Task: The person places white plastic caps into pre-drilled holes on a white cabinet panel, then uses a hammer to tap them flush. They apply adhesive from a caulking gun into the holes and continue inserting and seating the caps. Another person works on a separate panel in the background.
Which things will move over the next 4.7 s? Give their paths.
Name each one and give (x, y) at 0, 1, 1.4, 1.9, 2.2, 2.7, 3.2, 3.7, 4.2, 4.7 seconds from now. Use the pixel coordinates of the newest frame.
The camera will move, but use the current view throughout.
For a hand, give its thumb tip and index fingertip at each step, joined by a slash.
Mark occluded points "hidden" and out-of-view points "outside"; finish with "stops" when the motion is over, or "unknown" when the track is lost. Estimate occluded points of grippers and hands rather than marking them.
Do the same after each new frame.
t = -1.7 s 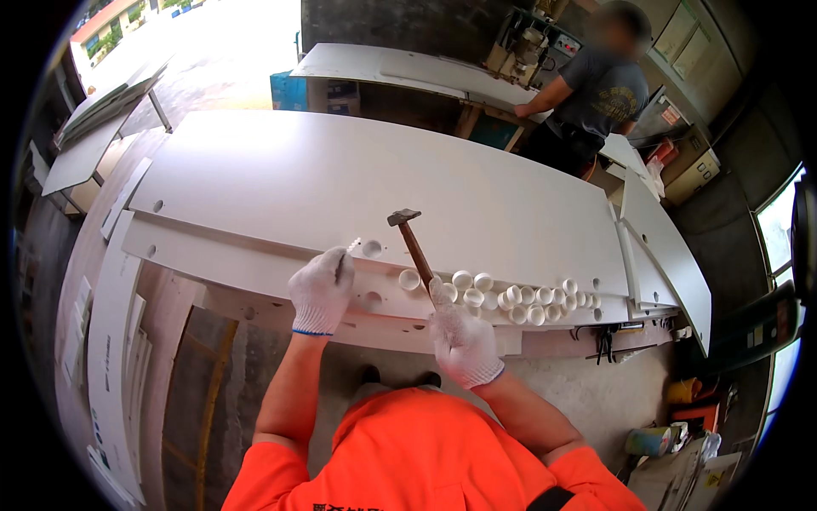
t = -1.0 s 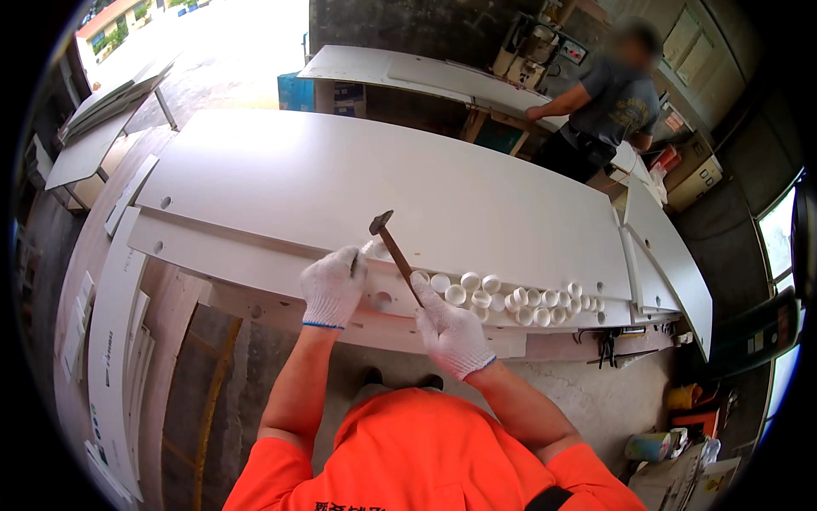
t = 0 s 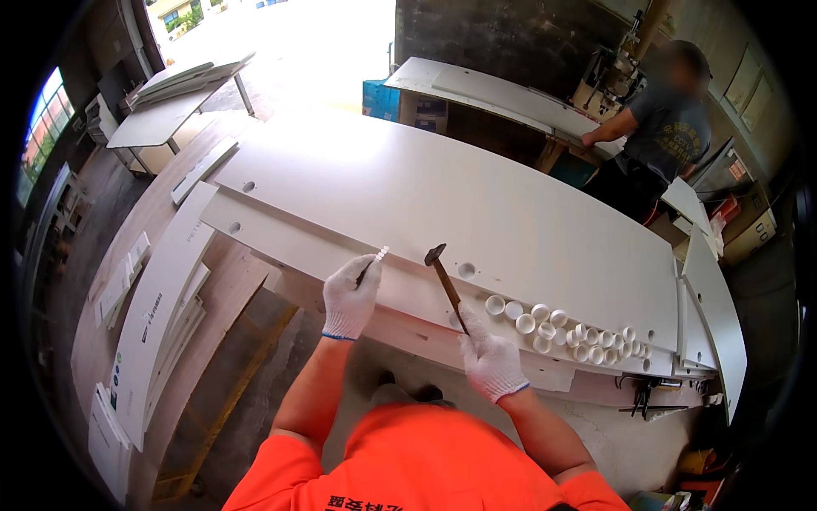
wooden-handled hammer: (449, 289) (273, 198) (271, 194) (266, 195) (273, 199) (260, 193) (256, 193) (258, 192) (310, 288) (451, 395)
small white plastic plug: (382, 254) (262, 192) (264, 193) (249, 188) (251, 186) (246, 185) (242, 184) (243, 184) (240, 188) (434, 350)
left hand: (375, 264)/(376, 258) (256, 191)/(258, 197) (259, 194)/(259, 200) (243, 190)/(247, 189) (248, 185)/(250, 189) (251, 188)/(253, 192) (238, 183)/(242, 187) (238, 184)/(243, 187) (238, 191)/(243, 196) (427, 348)/(431, 349)
right hand: (464, 341)/(465, 304) (284, 243)/(284, 209) (280, 241)/(277, 208) (280, 238)/(272, 204) (286, 237)/(283, 205) (271, 228)/(271, 198) (271, 229)/(263, 196) (272, 227)/(267, 199) (309, 305)/(314, 289) (438, 414)/(446, 403)

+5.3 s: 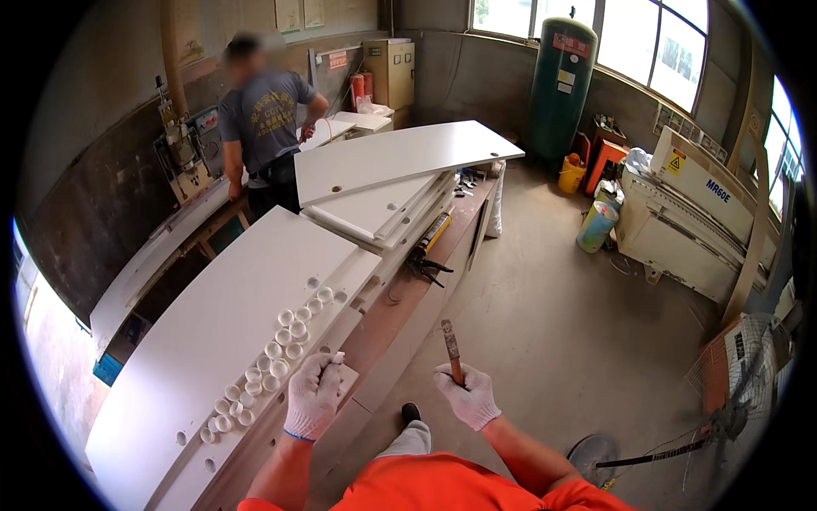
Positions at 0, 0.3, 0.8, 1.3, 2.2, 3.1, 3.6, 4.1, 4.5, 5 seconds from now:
wooden-handled hammer: (453, 354) (486, 236) (495, 162) (487, 141) (440, 184) (415, 208) (414, 210) (408, 208) (407, 206) (417, 203)
short white cabinet panel: (402, 156) (402, 156) (399, 160) (404, 159) (405, 137) stops
small white plastic plug: (338, 356) (345, 318) (355, 266) (363, 228) (392, 209) hidden hidden hidden hidden hidden
left hand: (334, 364)/(340, 361) (304, 222)/(304, 231) (303, 203)/(301, 212) (363, 230)/(359, 239) (388, 213)/(387, 215) (382, 218)/(379, 220) (380, 221)/(377, 225) (379, 224)/(377, 226) (373, 223)/(370, 225) (379, 209)/(377, 207)
right hand: (439, 376)/(438, 371) (469, 248)/(469, 245) (486, 160)/(486, 164) (477, 148)/(476, 147) (454, 201)/(445, 191) (451, 222)/(433, 206) (451, 224)/(433, 210) (445, 225)/(427, 208) (444, 225)/(426, 208) (451, 221)/(438, 203)

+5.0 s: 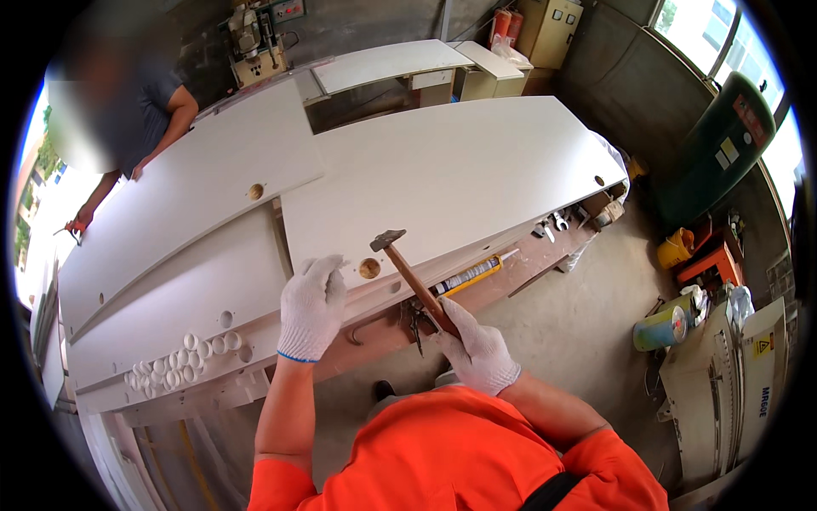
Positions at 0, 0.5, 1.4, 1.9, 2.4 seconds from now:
wooden-handled hammer: (412, 278) (616, 242) (621, 193) (630, 187) (614, 192)
left hand: (334, 272)/(339, 262) (574, 188)/(568, 187) (584, 178)/(577, 180) (575, 182)/(567, 181) (575, 182)/(571, 183)
right hand: (443, 337)/(445, 298) (611, 274)/(616, 254) (623, 231)/(627, 206) (632, 227)/(637, 202) (622, 230)/(623, 206)

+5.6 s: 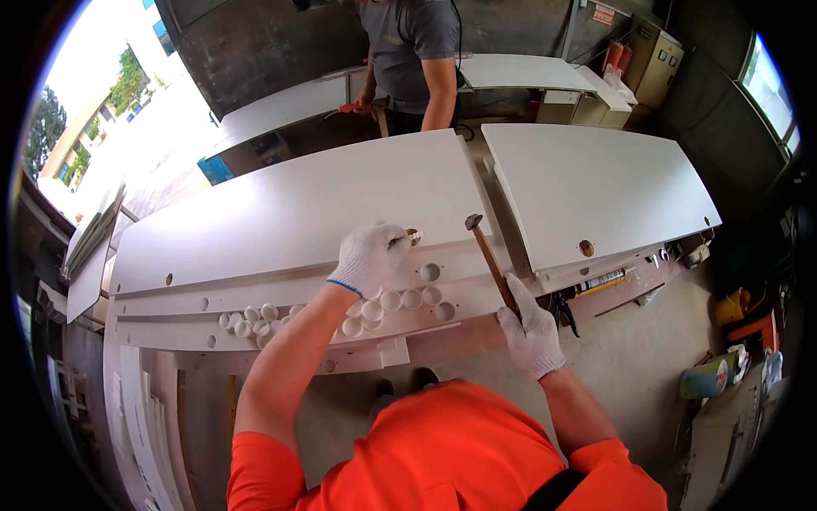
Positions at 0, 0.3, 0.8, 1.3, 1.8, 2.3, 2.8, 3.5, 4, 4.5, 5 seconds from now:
wooden-handled hammer: (494, 267) (464, 262) (449, 254) (451, 254) (427, 258) (423, 262) (424, 266) (208, 291) (189, 285) stops
left hand: (402, 242)/(400, 244) (411, 238)/(408, 239) (411, 239)/(410, 241) (391, 239)/(391, 241) (390, 240)/(390, 242) (386, 240)/(384, 242) (346, 245)/(350, 242) (175, 279)/(176, 278) (183, 275)/(184, 276) (183, 276)/(185, 278) (173, 274)/(175, 276)
right hand: (504, 312)/(510, 276) (473, 315)/(479, 280) (462, 310)/(464, 275) (473, 314)/(468, 273) (446, 313)/(443, 275) (447, 318)/(439, 279) (447, 319)/(440, 281) (224, 332)/(220, 300) (204, 321)/(199, 295) (194, 320)/(184, 293) (196, 326)/(185, 298)

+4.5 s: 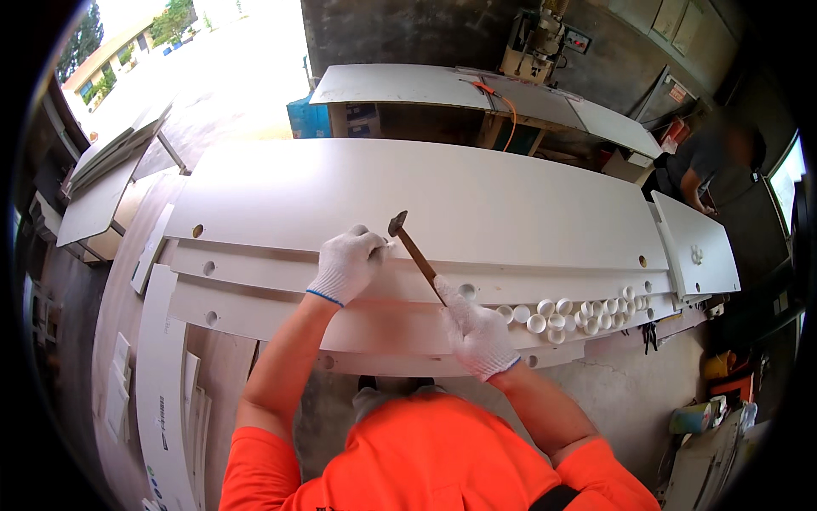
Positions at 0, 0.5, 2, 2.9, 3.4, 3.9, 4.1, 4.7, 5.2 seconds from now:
wooden-handled hammer: (420, 259) (415, 261) (393, 261) (244, 242) (220, 233) (219, 227) (214, 231) (207, 232) (200, 235)
left hand: (382, 245)/(378, 248) (356, 238)/(353, 241) (344, 241)/(345, 239) (208, 230)/(207, 230) (209, 232)/(208, 232) (205, 232)/(206, 233) (197, 228)/(198, 229) (199, 229)/(199, 232) (189, 228)/(190, 229)
right hand: (444, 313)/(441, 274) (432, 322)/(431, 281) (414, 320)/(409, 280) (266, 285)/(256, 245) (240, 275)/(228, 241) (239, 272)/(223, 239) (238, 270)/(224, 238) (225, 269)/(217, 239) (224, 271)/(207, 241)

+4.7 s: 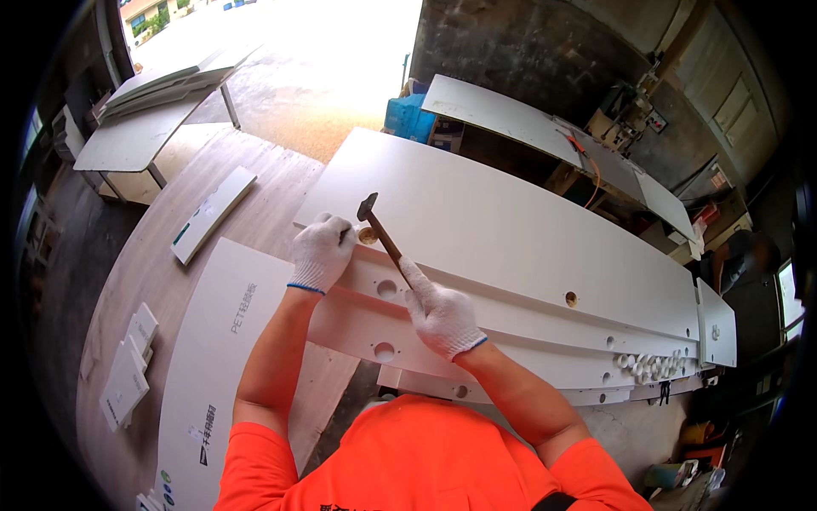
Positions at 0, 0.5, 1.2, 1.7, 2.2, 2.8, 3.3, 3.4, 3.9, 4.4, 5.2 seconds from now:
wooden-handled hammer: (388, 244) (378, 248) (521, 272) (580, 305) (569, 326) (646, 432) (663, 453) (670, 447) (684, 422) (698, 384) (701, 378)
long white cabinet panel: (520, 235) (520, 235) (529, 251) (530, 254) (516, 252) (572, 256) stops
yellow caulking gun: hidden hidden hidden hidden hidden (679, 376) (679, 376) (679, 376) (679, 376) (679, 376) (691, 388)
left hand: (351, 230)/(346, 233) (336, 225)/(333, 225) (366, 250)/(352, 241) (342, 282)/(332, 272) (322, 286)/(318, 266) (518, 408)/(519, 408) (613, 446)/(611, 449) (621, 441)/(619, 444) (623, 399)/(623, 403) (619, 418)/(619, 423) (641, 408)/(640, 410)
right hand: (409, 295)/(406, 257) (407, 297)/(396, 258) (482, 292)/(493, 293) (552, 325)/(566, 319) (530, 338)/(548, 333) (581, 433)/(570, 433) (612, 458)/(604, 456) (624, 452)/(616, 450) (660, 422)/(656, 427) (678, 380)/(673, 386) (667, 403)/(667, 402)

